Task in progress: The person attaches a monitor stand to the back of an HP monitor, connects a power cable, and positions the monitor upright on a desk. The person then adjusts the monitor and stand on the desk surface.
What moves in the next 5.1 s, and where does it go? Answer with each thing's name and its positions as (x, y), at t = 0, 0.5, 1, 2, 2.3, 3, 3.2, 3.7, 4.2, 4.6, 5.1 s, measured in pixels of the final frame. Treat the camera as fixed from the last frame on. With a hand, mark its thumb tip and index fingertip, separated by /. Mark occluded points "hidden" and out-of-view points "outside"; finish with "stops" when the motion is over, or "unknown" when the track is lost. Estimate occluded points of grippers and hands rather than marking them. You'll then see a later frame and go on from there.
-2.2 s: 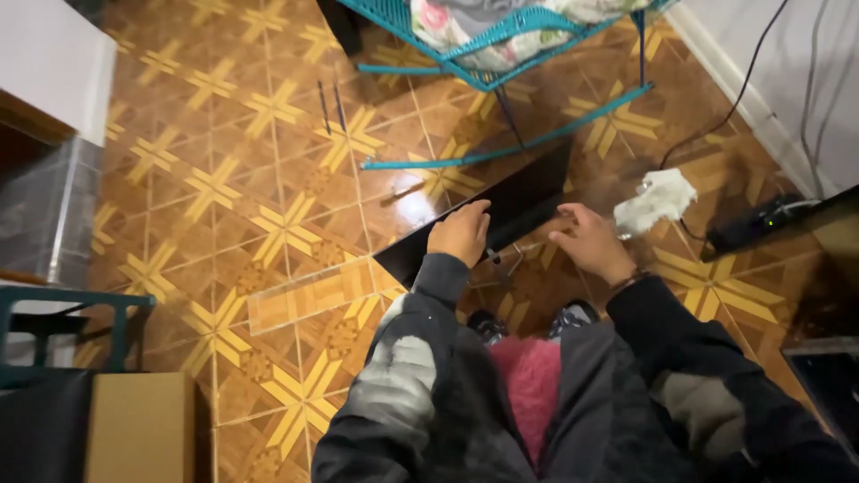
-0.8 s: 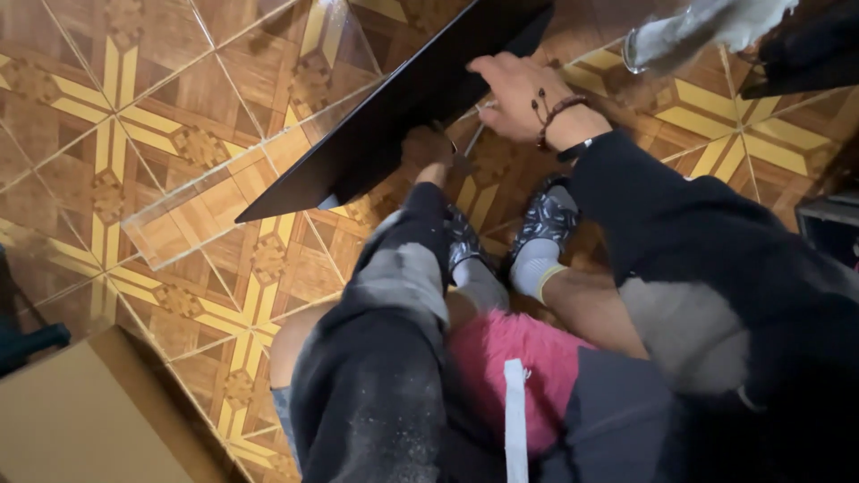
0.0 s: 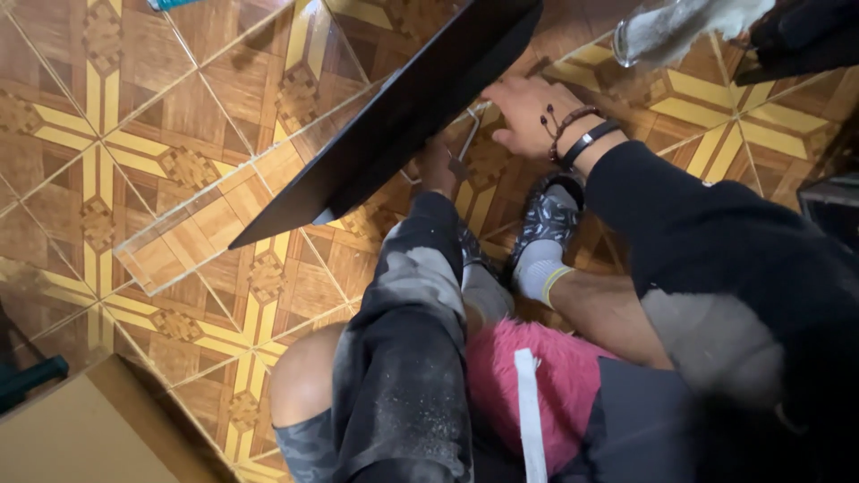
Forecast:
black HP monitor with stand: (396, 118) (392, 70) outside hidden hidden hidden hidden hidden hidden hidden hidden
silver stand cover: hidden hidden (469, 132) (782, 401) outside hidden hidden hidden hidden hidden hidden
left hand: (473, 164)/(453, 142) (437, 127)/(434, 109) (476, 63)/(456, 65) outside/(846, 304) unknown
right hand: (494, 133)/(483, 91) (487, 121)/(487, 70) (501, 155)/(525, 116) (767, 466)/outside outside unknown

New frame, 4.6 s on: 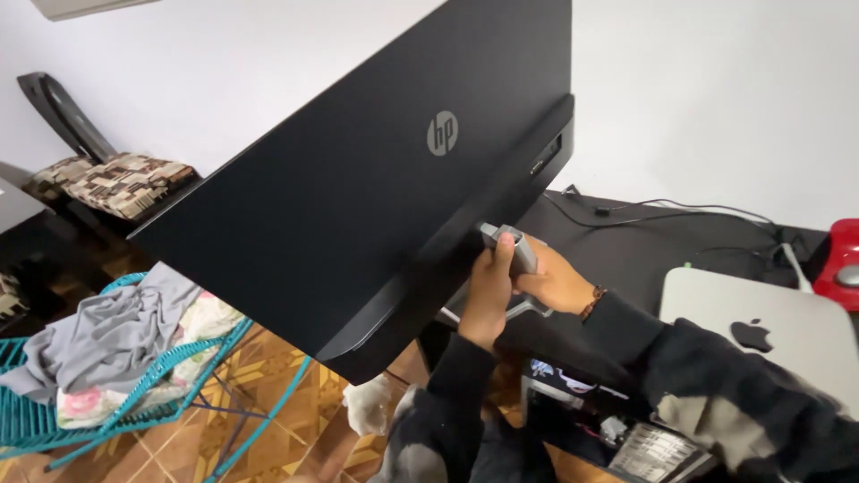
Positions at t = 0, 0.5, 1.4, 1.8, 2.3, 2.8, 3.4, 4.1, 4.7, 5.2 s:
black HP monitor with stand: (396, 188) (433, 177) (436, 235) (445, 221) (448, 225) (465, 224) (450, 232) (449, 234) (453, 234) (459, 230)
silver stand cover: (521, 254) (550, 249) (573, 248) (583, 244) (595, 234) (592, 234) (592, 238) (604, 241) (631, 242) (631, 250)
left hand: (508, 228)/(517, 238) (541, 220)/(540, 230) (563, 214)/(549, 232) (574, 207)/(556, 227) (586, 197)/(562, 221) (596, 200)/(594, 220) (588, 208)/(575, 229) (579, 218)/(575, 231) (575, 219)/(583, 230) (580, 216)/(583, 228)
right hand: (515, 282)/(504, 263) (540, 280)/(520, 239) (545, 267)/(519, 246) (555, 260)/(525, 239) (570, 256)/(540, 239) (597, 261)/(573, 236) (594, 266)/(610, 247) (621, 260)/(615, 236) (677, 259)/(655, 241) (675, 251)/(638, 249)

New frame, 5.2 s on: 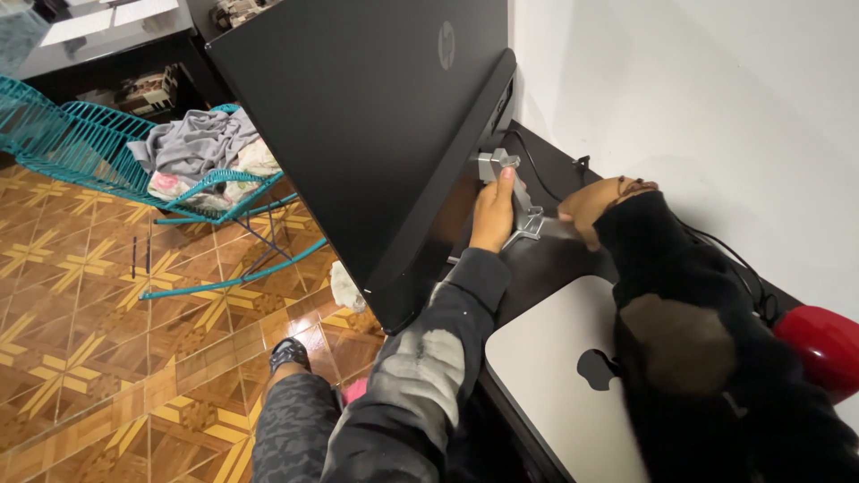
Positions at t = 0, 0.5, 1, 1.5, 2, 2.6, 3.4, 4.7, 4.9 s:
silver stand cover: (561, 229) (551, 266) stops
thick black HDMI cable: (532, 164) (532, 164) (533, 160) (558, 152) (558, 159) (576, 164) (550, 163) (550, 138) (549, 134)
left hand: (509, 169)/(526, 188) (508, 168)/(525, 187) (508, 168)/(527, 190) (508, 169)/(526, 190) (542, 189)/(524, 187) (560, 213)/(515, 183) (553, 206)/(522, 182) (540, 197)/(518, 195) (539, 190)/(518, 193)
right hand: (603, 250)/(576, 234) (566, 256)/(547, 237) (546, 185)/(537, 162) (549, 168)/(545, 160) (541, 187)/(541, 172) (547, 191)/(556, 175) (530, 195)/(531, 178) (524, 156)/(516, 148) (522, 155)/(515, 149)

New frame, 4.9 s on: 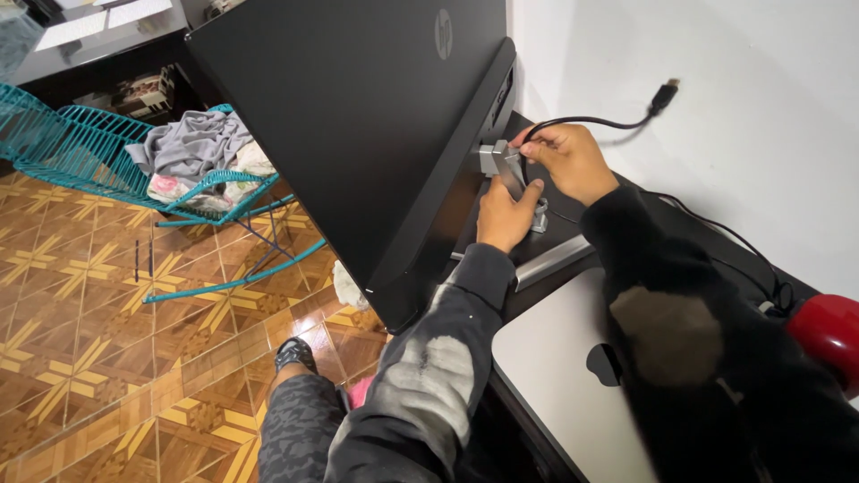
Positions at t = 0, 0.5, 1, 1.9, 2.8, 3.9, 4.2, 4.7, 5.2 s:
black HP monitor with stand: (373, 134) (382, 138) (381, 137) (384, 142) (392, 145) (402, 141) (395, 138) (381, 133) (380, 127)
thick black HDMI cable: (548, 125) (540, 123) (539, 125) (528, 127) (526, 127) (514, 132) (519, 131) (536, 112) (541, 107)
left hand: (539, 183)/(517, 186) (542, 181)/(516, 186) (537, 164)/(512, 184) (530, 168)/(510, 184) (530, 171)/(507, 187) (533, 178)/(510, 185) (538, 171)/(511, 183) (547, 177)/(516, 183) (542, 172)/(513, 177)
right hand: (520, 147)/(514, 141) (512, 142)/(509, 139) (509, 143)/(512, 139) (512, 143)/(490, 135) (510, 141)/(488, 133) (512, 112)/(510, 135) (521, 120)/(525, 119) (550, 79)/(553, 60) (578, 61)/(559, 30)

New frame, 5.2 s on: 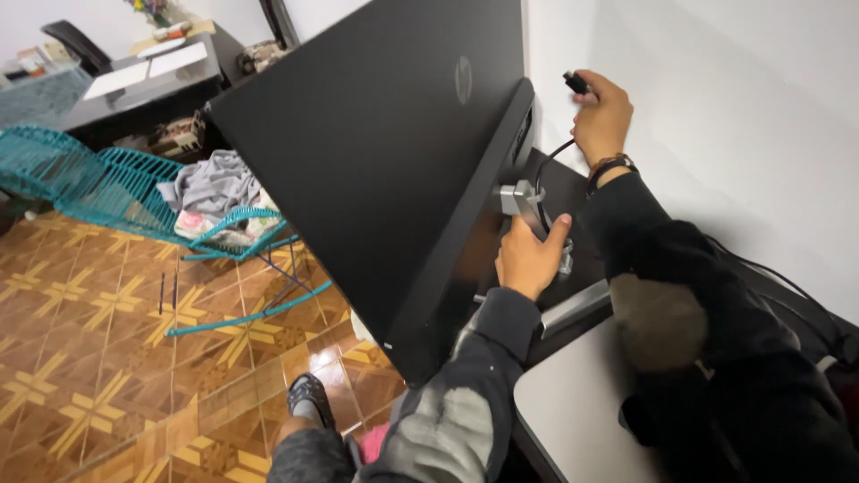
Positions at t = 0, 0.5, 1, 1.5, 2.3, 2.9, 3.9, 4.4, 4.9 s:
black HP monitor with stand: (396, 174) (360, 168) (361, 175) (367, 181) (372, 182) (368, 184) (372, 187) (393, 190) (391, 187)
left hand: (564, 219)/(534, 221) (565, 220)/(536, 222) (560, 218)/(537, 219) (561, 219)/(544, 224) (545, 211)/(554, 218) (516, 200)/(560, 220) (501, 194)/(560, 217) (505, 193)/(561, 219) (535, 225)/(545, 211)
right hand: (597, 103)/(576, 74) (559, 115)/(543, 113) (547, 119)/(532, 116) (551, 122)/(542, 118) (542, 127)/(541, 115) (544, 123)/(541, 117) (533, 122)/(531, 116) stops

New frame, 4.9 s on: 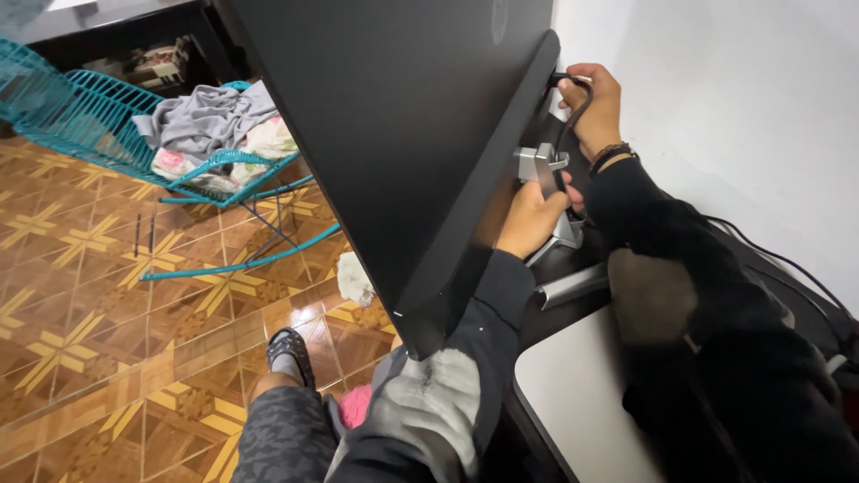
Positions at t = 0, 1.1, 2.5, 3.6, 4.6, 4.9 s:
black HP monitor with stand: (405, 141) (400, 130) (399, 126) (421, 134) (390, 116) (390, 116)
thick black HDMI cable: (578, 113) (570, 105) (565, 110) (560, 108) (558, 119) (558, 119)
thin black power cable: hidden hidden hidden hidden (615, 207) (628, 161)
left hand: (560, 198)/(572, 184) (560, 202)/(556, 182) (561, 192)/(541, 190) (566, 191)/(549, 198) stops
right hand: (563, 81)/(568, 75) (553, 137)/(549, 119) (552, 140)/(543, 134) (549, 142)/(537, 127) (627, 213)/(627, 204) (627, 177)/(630, 172)

